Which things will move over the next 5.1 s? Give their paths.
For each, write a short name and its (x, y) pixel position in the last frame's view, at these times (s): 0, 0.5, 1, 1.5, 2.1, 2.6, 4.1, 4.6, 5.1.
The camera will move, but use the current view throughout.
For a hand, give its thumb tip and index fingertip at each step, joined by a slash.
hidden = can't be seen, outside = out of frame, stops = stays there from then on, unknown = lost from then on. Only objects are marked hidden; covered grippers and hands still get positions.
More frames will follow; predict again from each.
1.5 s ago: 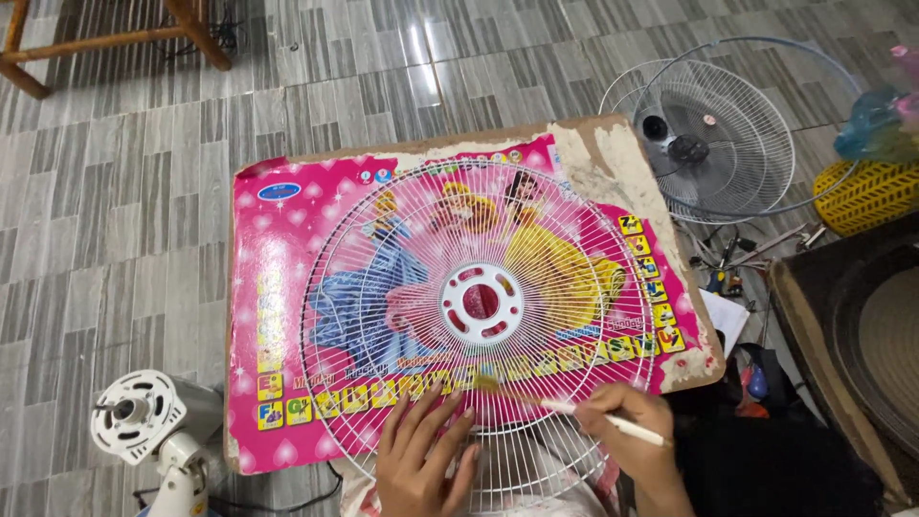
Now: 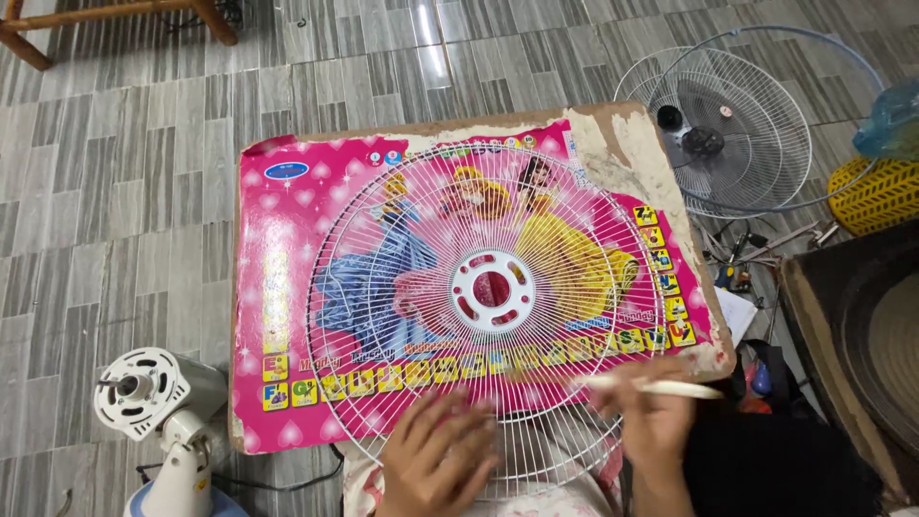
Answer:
white wire fan grille with open hub: (491, 290) (492, 280) (493, 273) (491, 274) (495, 269) (495, 269) (495, 270) (492, 245) (495, 242)
white-handled paintbrush: (610, 382) (711, 343) (624, 380) (692, 337) (630, 348) (615, 379) (622, 379) (689, 342) (626, 375)
left hand: (501, 451)/(490, 427) (527, 474)/(515, 423) (519, 427)/(497, 366) (518, 430)/(497, 370) (509, 425)/(502, 388) (506, 425)/(500, 392) (530, 476)/(522, 403) (536, 445)/(503, 368) (538, 445)/(496, 364)
right hand: (620, 385)/(636, 374) (733, 339)/(759, 352) (638, 371)/(656, 371) (715, 333)/(733, 334) (646, 348)/(640, 343) (624, 377)/(620, 372) (640, 376)/(638, 365) (715, 345)/(713, 338) (646, 377)/(677, 363)

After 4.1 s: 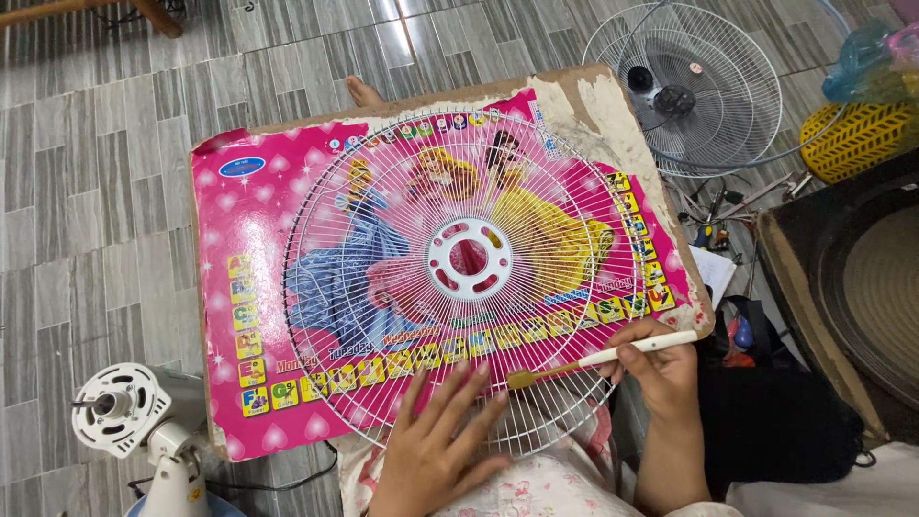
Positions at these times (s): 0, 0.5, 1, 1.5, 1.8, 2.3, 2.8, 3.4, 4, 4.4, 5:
white wire fan grille with open hub: (468, 258) (464, 233) (466, 230) (465, 231) (465, 231) (465, 232) (462, 231) (466, 233) (463, 234) (462, 231) (436, 235)
white-handled paintbrush: (603, 356) (666, 314) (606, 351) (664, 308) (621, 349) (659, 327) (699, 331) (677, 352) (672, 361) (609, 389) (610, 355)
left hand: (517, 461)/(504, 390) (521, 429)/(483, 356) (524, 429)/(476, 353) (524, 429)/(477, 356) (524, 429)/(477, 355) (523, 431)/(474, 356) (522, 430)/(474, 356) (523, 436)/(480, 358) (514, 428)/(484, 362) (503, 430)/(482, 361) (416, 446)/(419, 367)
right hand: (621, 352)/(618, 341) (691, 315)/(689, 309) (626, 352)/(655, 336) (688, 308)/(701, 303) (642, 339)/(653, 330) (695, 318)/(685, 315) (728, 323)/(723, 321) (699, 347)/(703, 339) (689, 362)/(697, 349) (622, 394)/(622, 386) (639, 351)/(632, 341)

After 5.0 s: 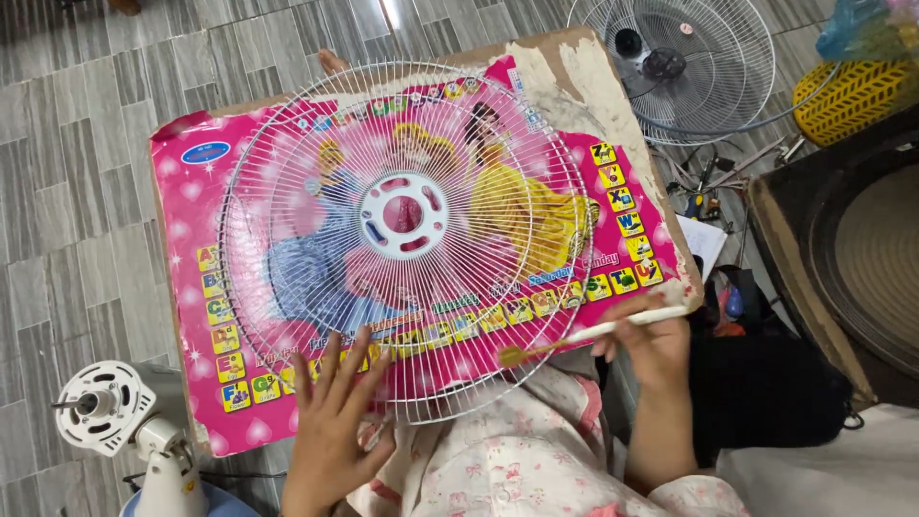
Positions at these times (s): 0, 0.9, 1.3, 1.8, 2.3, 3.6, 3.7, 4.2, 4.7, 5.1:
white-handled paintbrush: (592, 332) (552, 352) (671, 292) (587, 320) (589, 313) (601, 300) (591, 309) (532, 372) (586, 298) (579, 325)
left hand: (393, 433)/(390, 354) (424, 387)/(411, 337) (429, 392)/(415, 340) (430, 392)/(418, 342) (429, 392)/(417, 341) (430, 393)/(417, 345) (429, 392)/(417, 341) (443, 394)/(419, 341) (443, 387)/(418, 343) (435, 389)/(407, 350)
right hand: (621, 326)/(614, 316) (570, 365)/(595, 369) (701, 307)/(703, 295) (622, 308)/(612, 307) (632, 301)/(621, 300) (637, 286)/(631, 283) (631, 298)/(626, 296) (551, 364)/(543, 356) (614, 299)/(618, 294) (591, 331)/(599, 334)

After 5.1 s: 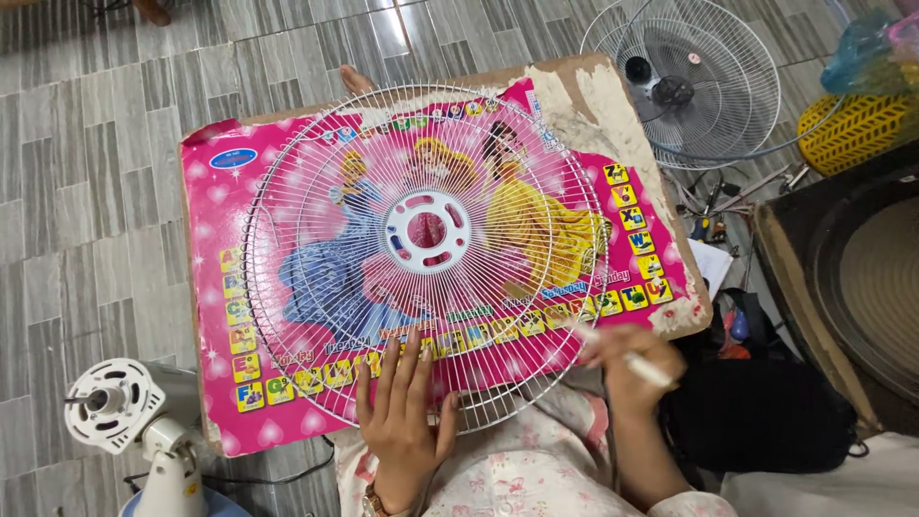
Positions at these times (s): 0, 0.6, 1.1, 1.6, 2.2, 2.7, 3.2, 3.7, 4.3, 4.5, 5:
white wire fan grille with open hub: (427, 231) (428, 231) (427, 232) (431, 235) (430, 236) (430, 243) (437, 246) (434, 246) (432, 237) stops
white-handled paintbrush: (593, 337) (561, 355) (545, 347) (544, 348) (537, 339) (587, 291) (584, 308) (521, 374) (603, 311) (543, 348) (556, 334)
left hand: (454, 391)/(429, 352) (454, 387)/(437, 345) (455, 390)/(437, 348) (459, 397)/(440, 353) (456, 398)/(440, 357) (484, 383)/(453, 316) (460, 392)/(455, 370) (463, 392)/(457, 376) (461, 390)/(458, 376) (462, 386)/(457, 372) (462, 382)/(459, 368)
right hand: (604, 345)/(612, 347) (569, 362)/(572, 373) (541, 354)/(559, 363) (543, 357)/(551, 359) (535, 348)/(539, 345) (608, 303)/(617, 295) (591, 321)/(609, 333) (527, 388)/(538, 385) (610, 316)/(630, 322) (565, 365)/(570, 353) (564, 349)/(585, 344)

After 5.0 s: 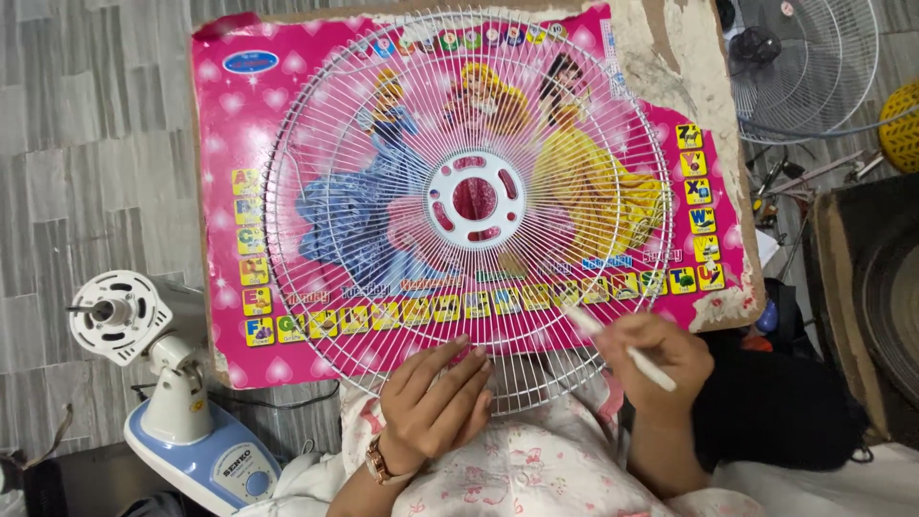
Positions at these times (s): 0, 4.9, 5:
white wire fan grille with open hub: (474, 200) (443, 190) (449, 187)
white-handled paintbrush: (596, 329) (690, 304) (644, 270)
left hand: (491, 384)/(489, 367) (465, 328)/(455, 317) (485, 323)/(474, 299)
right hand: (602, 346)/(629, 347) (753, 272)/(721, 284) (709, 263)/(687, 271)

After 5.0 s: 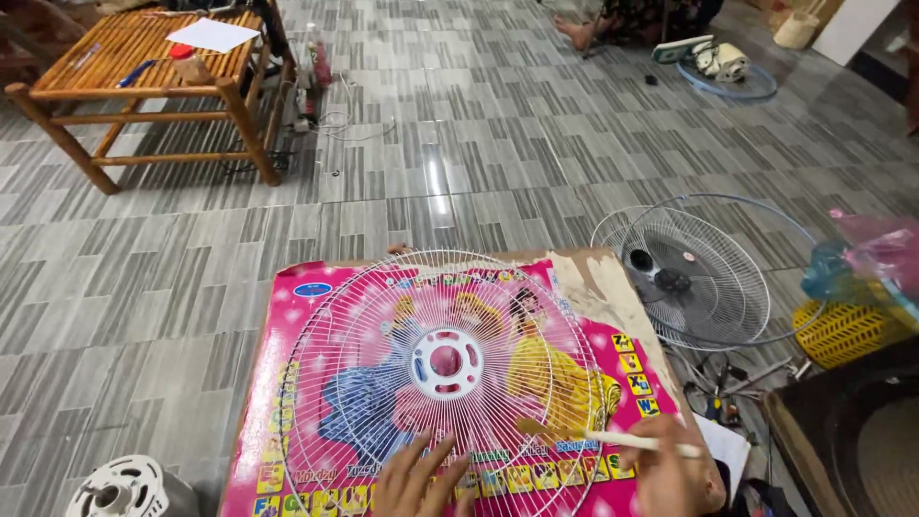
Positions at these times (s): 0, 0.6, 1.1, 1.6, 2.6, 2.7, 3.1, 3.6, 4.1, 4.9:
white wire fan grille with open hub: (447, 362) (447, 355) (458, 366) (456, 368) (464, 367) (464, 367) (464, 367) (462, 390) (459, 393) (473, 374)
white-handled paintbrush: (610, 437) (607, 453) (586, 482) (636, 454) (750, 437) (763, 386) (630, 231) (602, 246) (593, 249) (626, 262)
pink princess lap table: (462, 401) (462, 401) (462, 401) (462, 401) (462, 401) (462, 401) (462, 401) (472, 383) (469, 380) (474, 360)
left hand: (474, 486)/(464, 459) (490, 493)/(480, 454) outside/(493, 472) outside/(489, 483) (334, 499)/(360, 506) (261, 445)/(274, 453) (313, 264)/(300, 250) (318, 268)/(304, 261) (317, 272)/(304, 264) (315, 301)/(316, 287)
right hand: (660, 429)/(645, 438) (619, 456)/(627, 474) (624, 493)/(627, 478) (661, 460)/(652, 457) (778, 446)/(764, 422) (797, 416)/(782, 383) (619, 243)/(618, 232) (588, 263)/(587, 254) (579, 266)/(580, 253) (628, 279)/(624, 270)

